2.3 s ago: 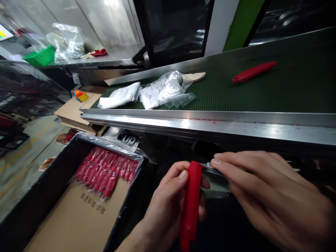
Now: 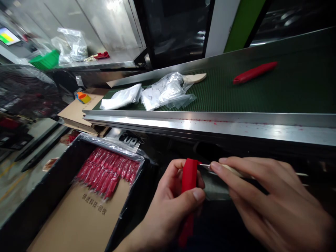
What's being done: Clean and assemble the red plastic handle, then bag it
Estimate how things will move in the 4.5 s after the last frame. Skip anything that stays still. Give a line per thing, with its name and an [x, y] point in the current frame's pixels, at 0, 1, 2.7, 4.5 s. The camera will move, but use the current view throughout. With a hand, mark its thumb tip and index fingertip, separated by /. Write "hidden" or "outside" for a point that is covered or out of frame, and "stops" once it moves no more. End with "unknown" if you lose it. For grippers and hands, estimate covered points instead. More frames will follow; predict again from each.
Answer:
red plastic handle: [188, 200] [186, 207] [194, 222] [210, 191]
slim metal trimming knife: [234, 172] [223, 172] [236, 165] [251, 165]
left hand: [205, 191]/[196, 176] [198, 193]/[206, 179] [189, 182]/[217, 209] [223, 191]/[217, 166]
right hand: [234, 183]/[213, 169] [233, 185]/[214, 171] [249, 185]/[242, 168] [273, 183]/[255, 167]

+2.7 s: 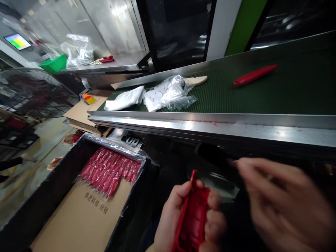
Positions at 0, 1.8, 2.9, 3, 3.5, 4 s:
red plastic handle: [193, 216] [208, 188] [184, 203] [183, 202] [179, 191] [175, 178]
slim metal trimming knife: [234, 163] [248, 163] [200, 170] [199, 171] [210, 197] hidden
left hand: [188, 179]/[214, 203] [221, 188]/[216, 165] [186, 186]/[194, 179] [186, 185]/[193, 178] [179, 173]/[191, 167] [175, 160]/[184, 155]
right hand: [247, 183]/[239, 165] [269, 180]/[251, 164] [218, 183]/[199, 170] [219, 185]/[199, 172] [215, 208]/[192, 195] unknown

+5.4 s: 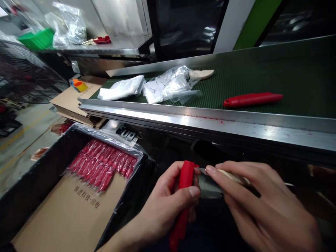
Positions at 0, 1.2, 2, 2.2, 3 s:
red plastic handle: [182, 203] [196, 211] [187, 185] [187, 185] [175, 217]
slim metal trimming knife: [231, 177] [239, 168] [236, 185] [236, 184] [233, 184]
left hand: [201, 187]/[200, 176] [200, 214]/[218, 199] [204, 190]/[202, 179] [203, 190]/[201, 178] [179, 181]/[202, 189]
right hand: [228, 187]/[209, 174] [232, 181]/[218, 166] [233, 196]/[216, 183] [232, 194]/[214, 180] [232, 195]/[213, 182]

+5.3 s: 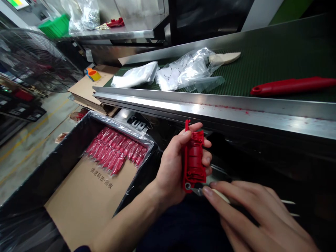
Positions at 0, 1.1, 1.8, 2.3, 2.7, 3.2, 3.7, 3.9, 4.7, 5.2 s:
red plastic handle: [194, 158] hidden [185, 133] [188, 133] [169, 146] [170, 155] [171, 154] [165, 142] [185, 156] [218, 167]
slim metal trimming knife: [223, 197] [312, 66] stops
small clear plastic bag: hidden hidden hidden hidden hidden [202, 86] [207, 79] [223, 59] [208, 175] [227, 162]
right hand: [225, 206]/[204, 193] [227, 70]/[221, 72] [212, 136]/[203, 130] [215, 137]/[214, 132] [186, 102]/[188, 107] [208, 86]/[212, 84] [211, 74]/[220, 75] [237, 39]/[244, 51] [210, 161]/[217, 167] [245, 173]/[238, 171]

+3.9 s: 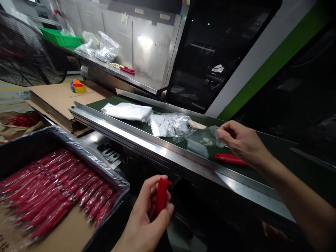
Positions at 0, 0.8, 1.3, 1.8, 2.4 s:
red plastic handle: [162, 196] [176, 214] [206, 230] [232, 234] [217, 229]
small clear plastic bag: [206, 137] [199, 240] [213, 224] [212, 234] [201, 218]
left hand: [171, 201]/[165, 180] [196, 226]/[184, 205] [193, 233]/[200, 199] [197, 213]/[195, 214] [195, 226]/[197, 225]
right hand: [214, 132]/[217, 138] [201, 222]/[204, 229] [230, 239]/[225, 237] outside outside

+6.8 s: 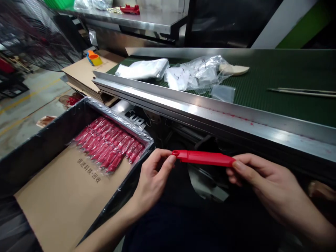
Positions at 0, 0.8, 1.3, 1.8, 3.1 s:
red plastic handle: [205, 158] hidden hidden [183, 155] hidden
small clear plastic bag: [223, 93] [216, 91] [220, 86] [230, 75] [203, 166]
right hand: [233, 163]/[227, 165] [217, 98]/[223, 98] [223, 89]/[227, 88] [252, 68]/[250, 82] unknown

